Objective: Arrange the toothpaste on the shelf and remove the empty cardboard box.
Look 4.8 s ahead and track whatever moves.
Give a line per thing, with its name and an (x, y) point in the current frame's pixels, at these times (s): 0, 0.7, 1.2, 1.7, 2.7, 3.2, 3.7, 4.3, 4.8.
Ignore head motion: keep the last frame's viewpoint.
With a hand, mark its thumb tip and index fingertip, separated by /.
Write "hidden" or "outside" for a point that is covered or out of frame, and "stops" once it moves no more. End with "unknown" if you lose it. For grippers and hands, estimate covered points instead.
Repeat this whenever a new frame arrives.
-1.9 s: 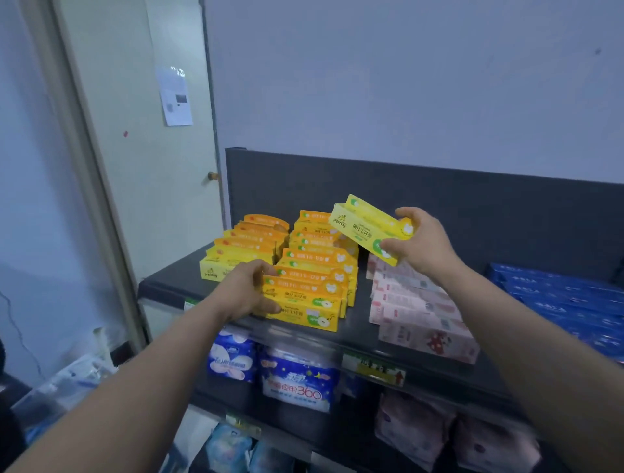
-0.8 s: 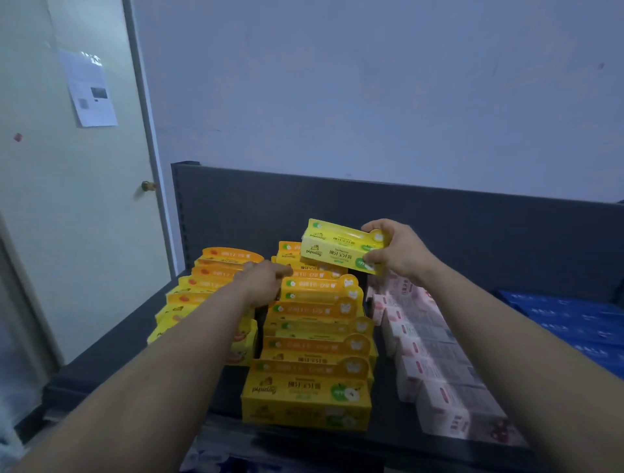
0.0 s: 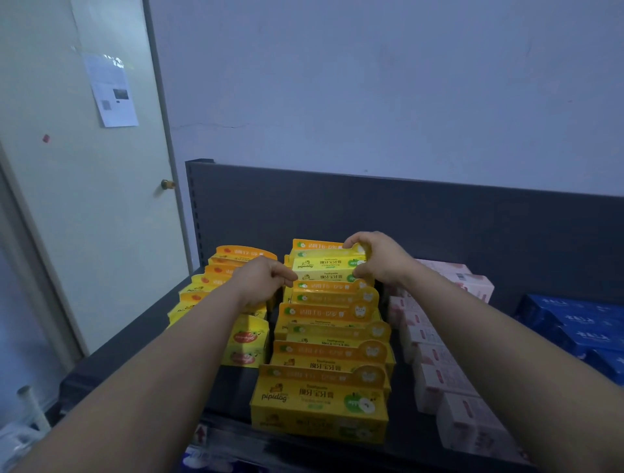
left hand: (282, 276)/(299, 279) (259, 258)/(262, 243) (198, 302)/(201, 282) (167, 330)/(141, 305) (163, 285)/(177, 298) (176, 267)/(183, 284) (200, 253)/(202, 256) (212, 244)/(219, 256) (186, 263)/(201, 277)
right hand: (352, 275)/(343, 248) (355, 258)/(373, 220) (305, 302)/(327, 252) (238, 339)/(264, 275) (240, 283)/(261, 266) (254, 284)/(275, 273) (256, 262)/(280, 255) (250, 259)/(271, 253) (249, 279)/(272, 278)

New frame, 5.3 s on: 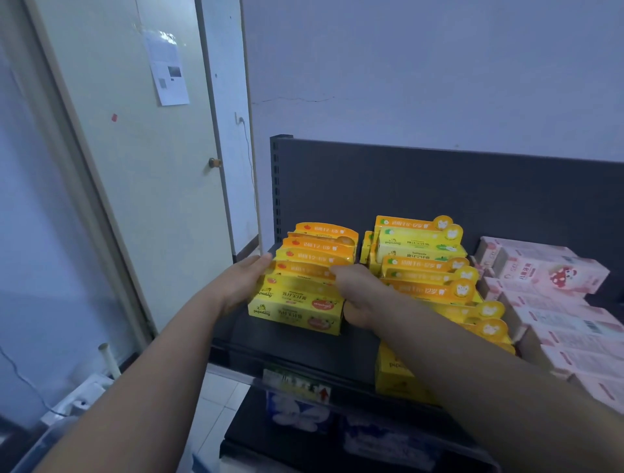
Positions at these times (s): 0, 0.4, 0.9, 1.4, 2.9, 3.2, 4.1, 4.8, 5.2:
left hand: (272, 253)/(281, 263) (283, 244)/(275, 245) (401, 280)/(381, 263) (410, 304)/(373, 285) (396, 244)/(378, 244) (397, 237)/(379, 249) (396, 221)/(372, 224) (398, 250)/(385, 264) (401, 254)/(378, 266)
right hand: (330, 271)/(326, 276) (367, 254)/(381, 243) (508, 297)/(499, 278) (486, 318)/(473, 304) (454, 263)/(441, 267) (457, 257)/(452, 255) (445, 235)/(448, 235) (450, 260)/(447, 269) (461, 271)/(439, 283)

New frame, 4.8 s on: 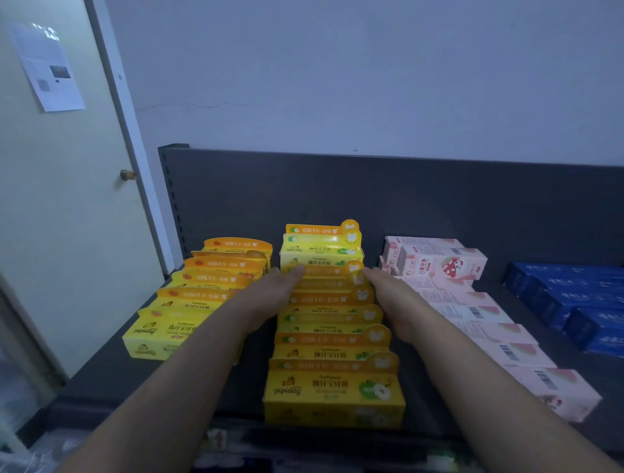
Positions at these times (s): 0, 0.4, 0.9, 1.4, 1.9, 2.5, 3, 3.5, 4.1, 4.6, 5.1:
left hand: (302, 260)/(295, 275) (301, 266)/(287, 278) (285, 288)/(285, 303) (282, 310)/(276, 304) (317, 280)/(298, 260) (475, 330)/(437, 314) (459, 304)/(415, 305) (437, 287)/(413, 298) (418, 274)/(418, 294) (413, 237)/(382, 243) (419, 246)/(396, 242)
right hand: (352, 265)/(356, 272) (361, 275)/(345, 289) (373, 295)/(342, 307) (369, 313)/(350, 316) (455, 292)/(445, 269) (566, 331)/(518, 349) (541, 306)/(497, 323) (513, 288)/(475, 302) (492, 278)/(458, 297) (482, 251)/(481, 248) (468, 254)/(452, 249)

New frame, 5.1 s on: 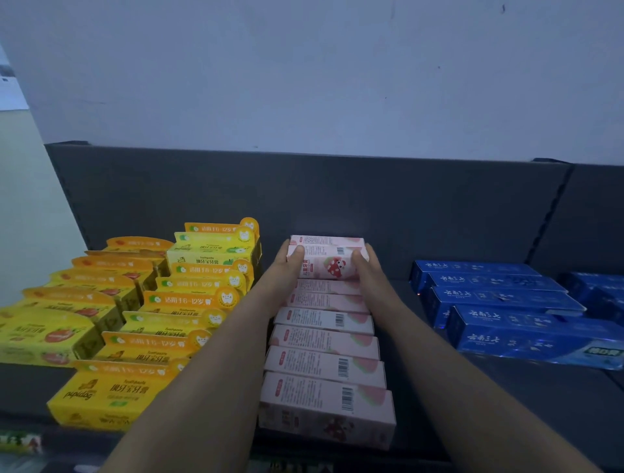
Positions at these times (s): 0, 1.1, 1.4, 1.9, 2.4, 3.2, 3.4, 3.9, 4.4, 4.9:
bunch of three blue toothpaste boxes: (517, 319) (517, 319) (517, 319) (517, 319) (502, 312) (481, 310) (479, 309) (500, 317) (531, 348) (570, 385)
left hand: (302, 243)/(294, 239) (291, 292)/(301, 313) (288, 316)/(309, 342) (354, 287)/(332, 263) (500, 324)/(461, 300) (476, 270)/(416, 259) (469, 274)/(426, 263) (472, 291)/(463, 294) (482, 309)/(421, 298) (484, 328)/(419, 313)
right hand: (353, 251)/(343, 246) (359, 302)/(345, 304) (363, 324)/(348, 321) (445, 336)/(461, 304) (591, 328)/(607, 298) (550, 272)/(552, 257) (539, 277)/(540, 258) (563, 297)/(564, 283) (586, 328)/(586, 307) outside/(614, 340)

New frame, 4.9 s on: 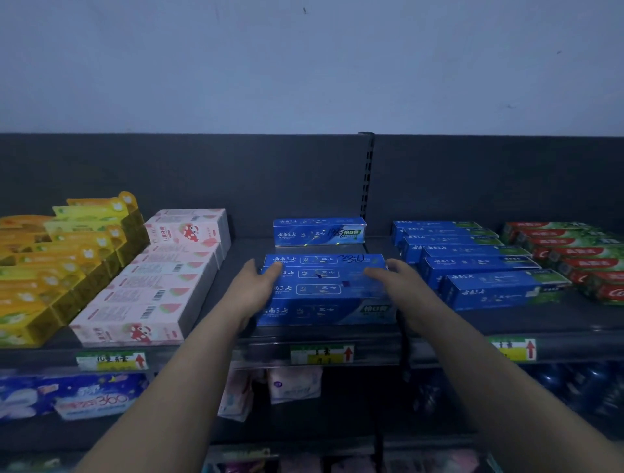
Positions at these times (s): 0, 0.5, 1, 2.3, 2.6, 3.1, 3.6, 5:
blue toothpaste box: (319, 231) (319, 229) (318, 236) (324, 258) stops
pair of blue and green toothpaste boxes: (499, 284) (499, 284) (499, 284) (499, 284) (499, 284) (499, 284) (493, 283) (513, 305)
left hand: (277, 256)/(250, 255) (285, 220)/(265, 218) (282, 223)/(273, 225) (270, 254)/(259, 256) (298, 233)/(284, 217) (461, 239)/(422, 221) (469, 260)/(433, 258) (432, 228)/(399, 234)
right hand: (365, 265)/(378, 260) (356, 217)/(371, 205) (358, 225)/(363, 223) (371, 265)/(387, 254) (390, 262)/(403, 240) (528, 259)/(530, 244) (535, 265)/(536, 252) (507, 232)/(506, 229)

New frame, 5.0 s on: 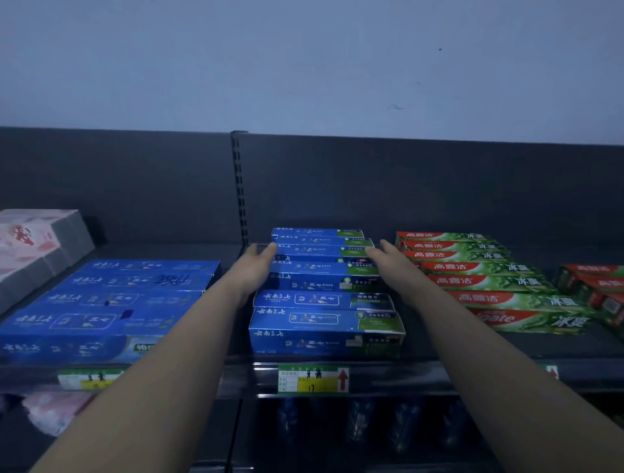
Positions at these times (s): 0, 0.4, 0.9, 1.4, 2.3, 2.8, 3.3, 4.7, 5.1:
bunch of blue and green toothpaste boxes: (320, 257) (320, 258) (318, 263) (320, 269) stops
red and green Colgate box: (522, 313) (522, 313) (522, 313) (522, 313) (522, 313) (522, 313) (486, 309) (495, 329) (495, 329)
left hand: (276, 236)/(260, 242) (277, 230)/(263, 236) (276, 225)/(271, 242) (282, 251)/(264, 242) (294, 300)/(271, 270) (333, 259)/(329, 235) (463, 283)/(447, 273) (406, 232)/(416, 254) (427, 220)/(409, 238)
right hand: (367, 243)/(382, 239) (355, 236)/(373, 232) (354, 228)/(362, 234) (357, 264)/(351, 254) (355, 300)/(371, 274) (424, 289)/(429, 268) (577, 299)/(582, 283) (521, 234)/(520, 233) (493, 232)/(491, 224)

